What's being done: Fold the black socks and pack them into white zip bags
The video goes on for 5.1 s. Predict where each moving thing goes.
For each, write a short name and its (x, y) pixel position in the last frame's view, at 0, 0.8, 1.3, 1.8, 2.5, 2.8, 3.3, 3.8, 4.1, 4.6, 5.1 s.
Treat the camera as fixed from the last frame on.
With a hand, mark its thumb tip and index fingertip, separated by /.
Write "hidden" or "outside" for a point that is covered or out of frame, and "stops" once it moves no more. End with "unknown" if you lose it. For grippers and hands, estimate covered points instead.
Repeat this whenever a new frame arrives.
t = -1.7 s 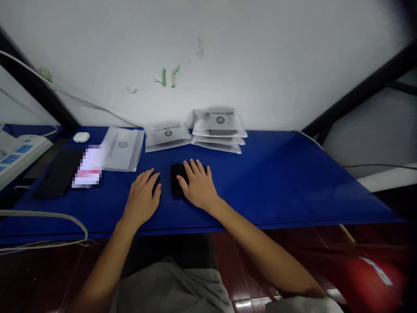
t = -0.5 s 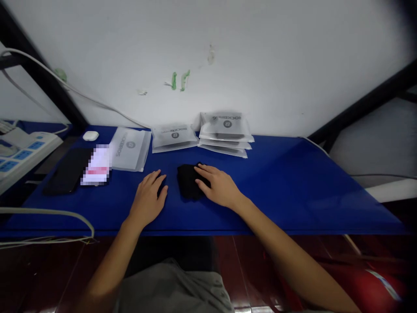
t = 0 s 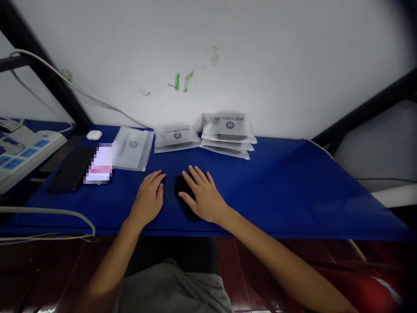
folded black socks: (186, 195) (196, 180) (197, 180) (209, 181) (209, 181) (209, 181) (200, 183) (198, 183) (192, 188) (191, 195) (190, 191)
white frosted zip bag: (132, 149) (131, 148) (122, 161) (159, 174) (165, 168) (164, 166) (167, 166) (164, 160) stops
left hand: (161, 183)/(167, 174) (149, 159)/(146, 157) (133, 170)/(137, 168) (147, 189)/(154, 184) (150, 171)/(155, 169) (155, 176)/(159, 173) (150, 177)/(156, 166) (155, 173)/(160, 165) (159, 173)/(164, 167) stops
right hand: (180, 192)/(182, 171) (192, 177)/(195, 161) (192, 177)/(194, 161) (177, 194)/(168, 186) (174, 186)/(170, 184) (167, 192)/(168, 190) (199, 181)/(199, 167) (194, 192)/(194, 171) (188, 206)/(187, 180) (202, 217)/(185, 185) (204, 207)/(186, 186)

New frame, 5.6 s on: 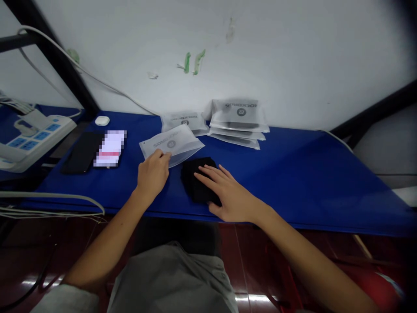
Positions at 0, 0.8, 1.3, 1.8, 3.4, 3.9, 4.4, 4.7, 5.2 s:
folded black socks: (198, 180) (195, 184) (194, 201) (190, 199) (186, 179) (179, 180) (181, 174) stops
white frosted zip bag: (173, 145) (173, 147) (172, 148) (172, 149) (170, 153) (171, 154) (175, 157) (179, 160) (178, 164)
left hand: (167, 159)/(171, 154) (170, 161)/(173, 159) (168, 163)/(171, 160) (169, 161)/(171, 162) (175, 168)/(180, 166) (165, 177)/(172, 173) (163, 180)/(172, 177) (159, 181)/(166, 177) (149, 184)/(157, 174)
right hand: (210, 201)/(194, 174) (191, 222)/(190, 176) (213, 224)/(188, 199) (203, 207)/(188, 199) (188, 174)/(177, 167) (180, 174)/(169, 167) (176, 169)/(168, 155) (176, 192)/(169, 175) (206, 180)/(200, 167)

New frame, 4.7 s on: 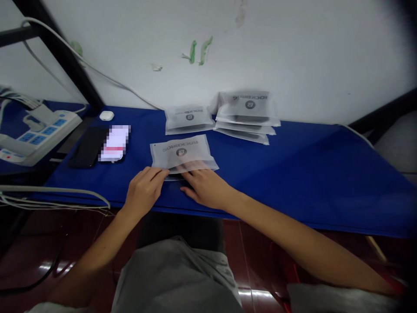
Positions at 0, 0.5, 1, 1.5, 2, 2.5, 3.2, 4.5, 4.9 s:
folded black socks: (181, 171) (184, 170) (192, 153) (196, 147) hidden hidden hidden hidden hidden
white frosted zip bag: (183, 155) (183, 159) (191, 151) (191, 145) (204, 146) (197, 147) (195, 143) (189, 151) (189, 151)
left hand: (163, 176)/(170, 172) (153, 179)/(161, 170) (151, 155)/(152, 148) (160, 145)/(163, 141) (164, 146)/(170, 148) (164, 144)/(169, 148) (166, 145)/(173, 149) (162, 160)/(164, 154) (170, 160)/(167, 149)
right hand: (181, 188)/(174, 170) (211, 176)/(205, 162) (223, 150)/(224, 152) (205, 148)/(199, 134) (173, 146)/(171, 149) (186, 144)/(184, 151) (192, 146)/(188, 150) (215, 164)/(216, 157) (213, 162)/(212, 155)

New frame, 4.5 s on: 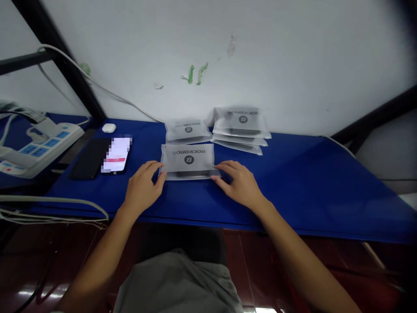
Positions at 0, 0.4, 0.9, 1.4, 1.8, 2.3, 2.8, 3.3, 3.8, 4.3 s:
white frosted zip bag: (189, 162) (188, 162) (188, 161) (188, 162) (189, 164) (191, 166) (198, 165) (237, 142) (250, 111) (248, 113)
left hand: (163, 170)/(164, 165) (171, 170)/(167, 159) (167, 170)/(165, 160) (167, 168)/(163, 166) (164, 167)/(162, 170) (166, 169)/(166, 173) (171, 166)/(172, 170) (204, 140)/(205, 145) (222, 111)/(223, 115) (226, 111)/(227, 117)
right hand: (213, 174)/(214, 167) (212, 172)/(210, 165) (214, 172)/(211, 168) (213, 173)/(212, 171) (215, 174)/(216, 178) (219, 176)/(219, 181) (228, 175)/(228, 181) (272, 156)/(269, 162) (281, 120)/(279, 127) (277, 119)/(274, 123)

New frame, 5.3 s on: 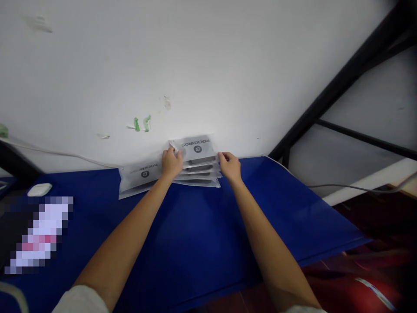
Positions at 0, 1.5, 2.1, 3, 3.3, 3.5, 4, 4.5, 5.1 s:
white frosted zip bag: (144, 177) (144, 177) (144, 177) (144, 177) (144, 177) (144, 177) (142, 176) (143, 175) (133, 188)
left hand: (179, 151)/(179, 153) (174, 149)/(176, 155) (164, 188)/(165, 180) (138, 225)/(135, 209) (137, 225)/(136, 210) (137, 225)/(135, 210) (136, 197)/(139, 191) (138, 189)/(142, 190) (122, 210)/(129, 206)
right hand: (219, 152)/(216, 156) (217, 154)/(215, 158) (193, 184)/(192, 172) (161, 223)/(161, 206) (162, 223)/(162, 206) (162, 221)/(162, 206) (152, 198)/(150, 187) (152, 198)/(150, 189) (151, 201)/(150, 194)

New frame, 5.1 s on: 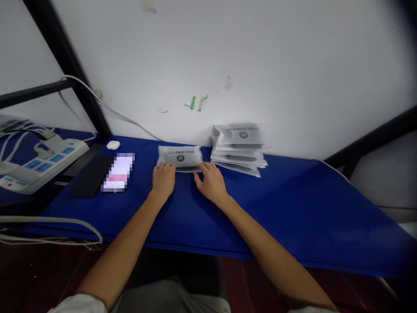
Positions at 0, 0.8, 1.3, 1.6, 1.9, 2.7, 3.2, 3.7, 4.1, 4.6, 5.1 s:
white frosted zip bag: (180, 159) (175, 170) (175, 171) (175, 172) (174, 172) (174, 172) (175, 172) (179, 174) (180, 177) (181, 179) (183, 180)
left hand: (170, 174)/(174, 173) (159, 184)/(167, 185) (161, 183)/(167, 185) (181, 189)/(183, 182) (197, 190)/(198, 188) (189, 188)/(189, 188) (173, 188)/(174, 188) (159, 193)/(161, 193) (163, 202)/(164, 202) (173, 172)/(169, 162) (177, 165)/(173, 169)
right hand: (195, 173)/(194, 167) (203, 186)/(198, 185) (203, 185)/(200, 187) (204, 186)/(200, 187) (205, 187)/(200, 188) (208, 187)/(199, 187) (203, 186)/(200, 187) (210, 184)/(204, 185) (212, 181)/(207, 181) (209, 183)/(207, 183) (206, 185)/(203, 181)

